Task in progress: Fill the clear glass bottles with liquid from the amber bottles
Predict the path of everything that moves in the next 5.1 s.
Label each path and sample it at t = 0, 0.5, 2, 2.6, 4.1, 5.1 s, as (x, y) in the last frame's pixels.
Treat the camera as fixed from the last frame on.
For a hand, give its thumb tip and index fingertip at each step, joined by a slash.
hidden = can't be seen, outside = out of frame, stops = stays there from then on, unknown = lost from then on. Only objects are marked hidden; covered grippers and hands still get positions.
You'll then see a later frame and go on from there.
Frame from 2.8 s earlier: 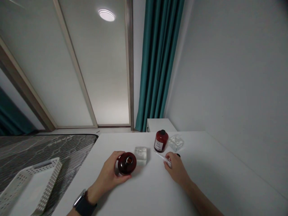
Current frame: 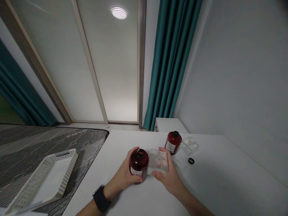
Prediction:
amber bottle with white label, uncapped: (139, 165) (136, 160) (138, 167) (138, 167) (140, 169) (141, 169)
square clear glass bottle: (158, 162) (158, 167) (160, 167) (161, 168) (163, 167) (163, 166)
left hand: (143, 179)/(139, 148) (138, 172)/(137, 150) (139, 180)/(140, 156) (139, 178)/(140, 156) (143, 181)/(142, 157) (143, 182)/(143, 156)
right hand: (151, 172)/(158, 150) (152, 176)/(158, 149) (155, 177)/(163, 158) (155, 176)/(161, 159) (159, 177)/(161, 156) (160, 176)/(159, 156)

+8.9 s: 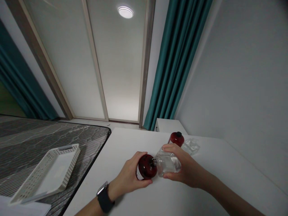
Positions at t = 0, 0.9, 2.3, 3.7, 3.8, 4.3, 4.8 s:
left hand: (149, 181)/(149, 155) (150, 183)/(150, 156) (151, 183)/(150, 156) (151, 185)/(150, 157) stops

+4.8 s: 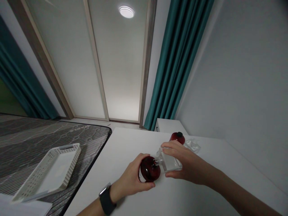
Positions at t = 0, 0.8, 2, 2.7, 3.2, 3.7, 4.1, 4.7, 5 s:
right hand: (167, 176)/(158, 153) (167, 177)/(159, 154) (168, 175)/(160, 156) (168, 172)/(159, 155) (168, 173)/(160, 155) (168, 171)/(160, 155) stops

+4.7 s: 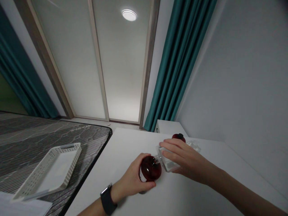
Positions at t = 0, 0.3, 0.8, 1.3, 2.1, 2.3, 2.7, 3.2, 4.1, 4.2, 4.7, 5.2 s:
right hand: (167, 170)/(161, 155) (167, 170)/(160, 155) (168, 170)/(159, 154) (169, 171)/(159, 154) (168, 168)/(158, 154) (168, 168)/(158, 155) (167, 166)/(158, 155) (166, 163)/(157, 156) (166, 162)/(156, 155) (166, 162)/(156, 155) (167, 169)/(157, 154) (165, 166)/(159, 147)

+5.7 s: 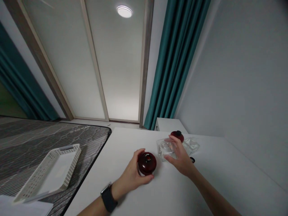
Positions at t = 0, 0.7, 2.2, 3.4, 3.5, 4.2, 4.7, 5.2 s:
amber bottle with white label, uncapped: (147, 165) (147, 167) (151, 170) stops
square clear glass bottle: (166, 148) (161, 156) (153, 142) (153, 144) stops
left hand: (151, 176)/(146, 151) (142, 170)/(146, 152) (147, 138)/(150, 134) (147, 152)/(148, 131) (147, 152)/(148, 131) (147, 154)/(149, 131) stops
right hand: (165, 154)/(168, 137) (161, 158)/(165, 147) (152, 146)/(157, 130) (158, 153)/(159, 134) stops

